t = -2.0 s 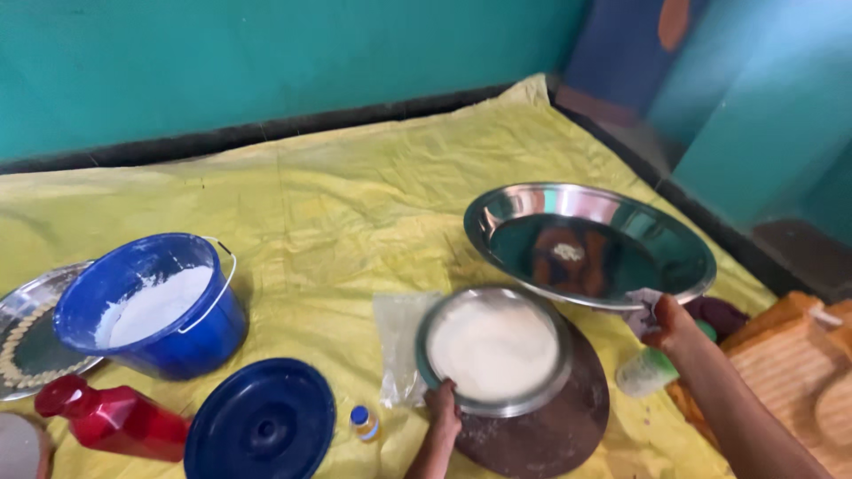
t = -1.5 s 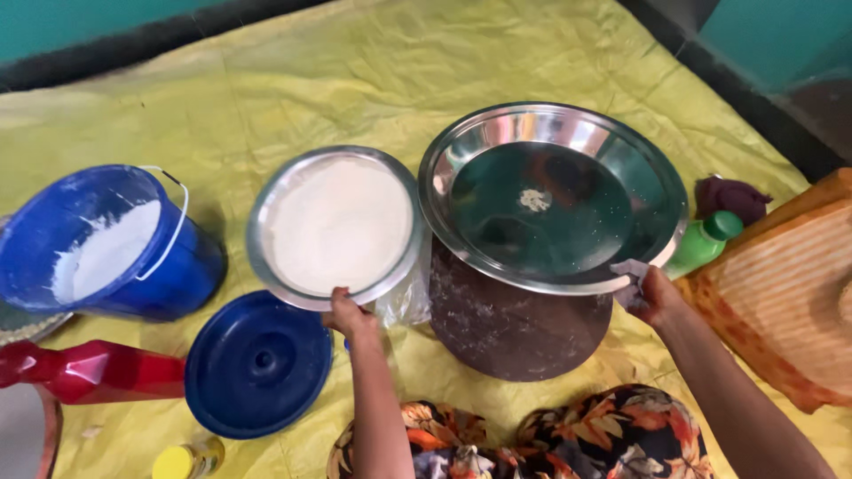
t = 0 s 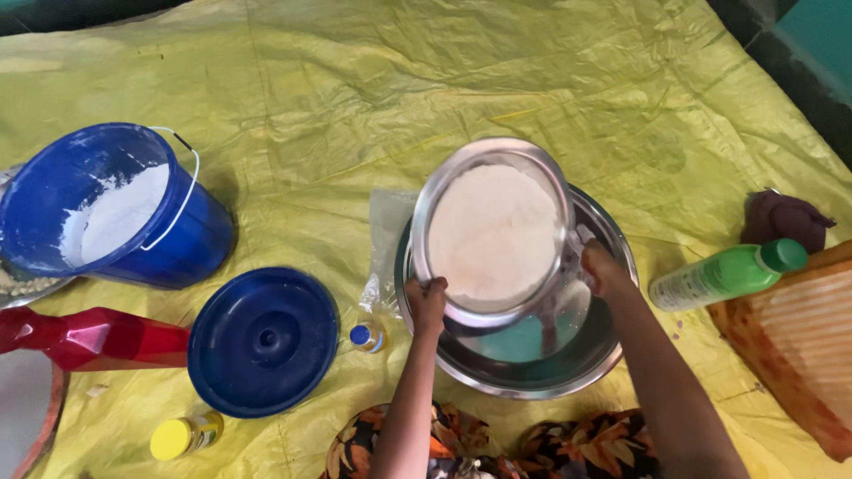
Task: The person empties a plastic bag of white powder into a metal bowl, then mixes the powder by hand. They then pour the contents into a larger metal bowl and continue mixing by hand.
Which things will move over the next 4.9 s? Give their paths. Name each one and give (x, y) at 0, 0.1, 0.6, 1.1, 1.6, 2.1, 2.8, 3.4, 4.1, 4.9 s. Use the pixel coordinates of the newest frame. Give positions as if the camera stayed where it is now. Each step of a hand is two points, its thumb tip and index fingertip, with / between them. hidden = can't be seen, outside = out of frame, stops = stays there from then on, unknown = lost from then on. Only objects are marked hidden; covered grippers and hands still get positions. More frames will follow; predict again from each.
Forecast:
small steel bowl: (493, 233) (501, 237) (508, 242) (512, 236) (519, 233) (532, 233) (546, 242) (531, 226) (525, 227) (532, 225)
left hand: (443, 281)/(442, 282) (448, 284)/(443, 288) (449, 287)/(445, 292) (450, 283)/(446, 292) (452, 285)/(447, 251) (453, 279)/(451, 238) (457, 269)/(457, 243) (447, 270)/(433, 241) (444, 268)/(437, 242) (447, 263)/(440, 241)
right hand: (581, 243)/(570, 244) (584, 234)/(567, 240) (590, 228)/(572, 230) (593, 225)/(579, 219) (605, 227)/(588, 218) (623, 227)/(594, 211) (605, 228)/(608, 204) (520, 265)/(505, 240) stops

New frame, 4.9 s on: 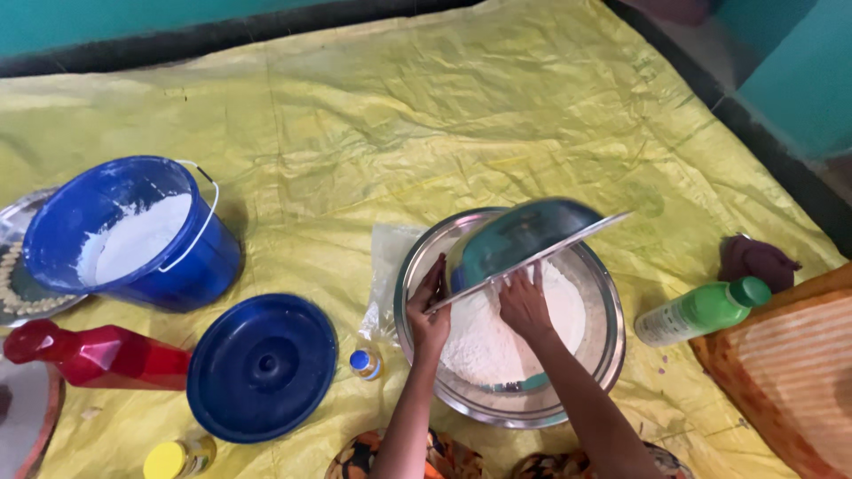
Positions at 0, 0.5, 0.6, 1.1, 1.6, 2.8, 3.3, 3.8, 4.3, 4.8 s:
small steel bowl: (523, 246) (523, 241) (523, 237) (420, 197) (343, 240) (348, 253) stops
left hand: (446, 282)/(440, 261) (447, 284)/(439, 261) (451, 288)/(437, 261) (403, 274)/(385, 265) (362, 281)/(352, 277) (406, 323)/(385, 307) (405, 315)/(392, 305) (408, 316)/(393, 305) (419, 316)/(406, 301) (438, 327)/(422, 300)
right hand: (508, 292)/(499, 267) (502, 290)/(498, 268) (503, 294)/(498, 269) (514, 286)/(505, 249) (553, 306)/(540, 275) (464, 365)/(464, 361) (450, 357)/(458, 357) (447, 353)/(454, 349) (587, 301)/(590, 287) (650, 261)/(666, 239)

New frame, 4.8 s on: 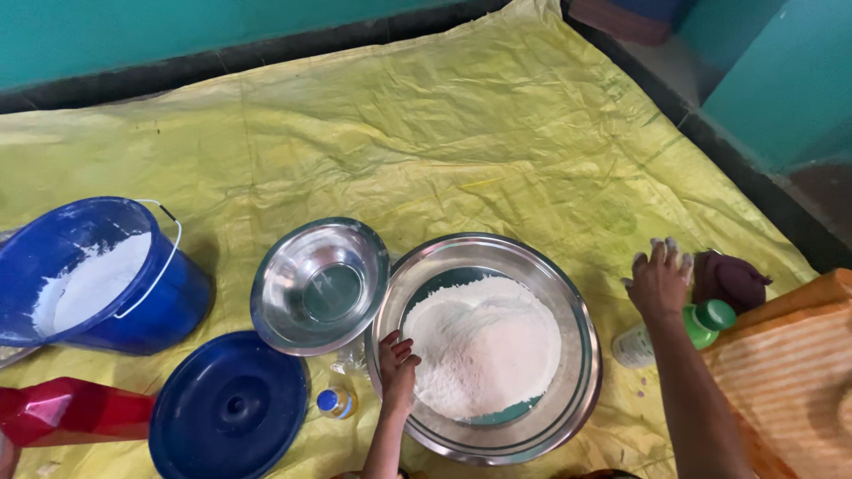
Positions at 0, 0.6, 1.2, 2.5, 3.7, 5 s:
left hand: (415, 360)/(399, 332) (401, 351)/(380, 329) (403, 348)/(373, 335) stops
right hand: (627, 283)/(642, 261) (552, 323)/(566, 305) (437, 328)/(456, 309) (484, 312)/(494, 296) (521, 355)/(499, 345) (517, 362)/(506, 340)

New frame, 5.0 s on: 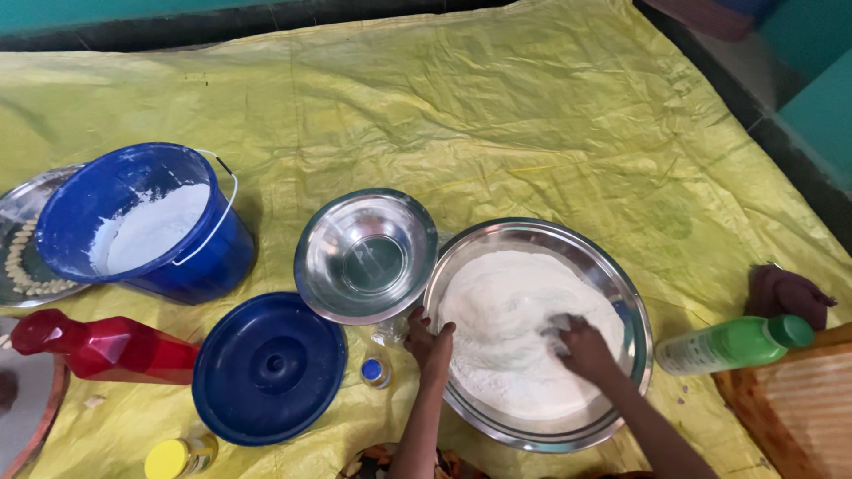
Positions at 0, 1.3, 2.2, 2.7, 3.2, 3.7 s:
right hand: (560, 353)/(551, 330) (518, 392)/(521, 382) (608, 319)/(609, 317) (750, 266)/(745, 231) (608, 319)/(635, 302) (533, 349)/(568, 353)

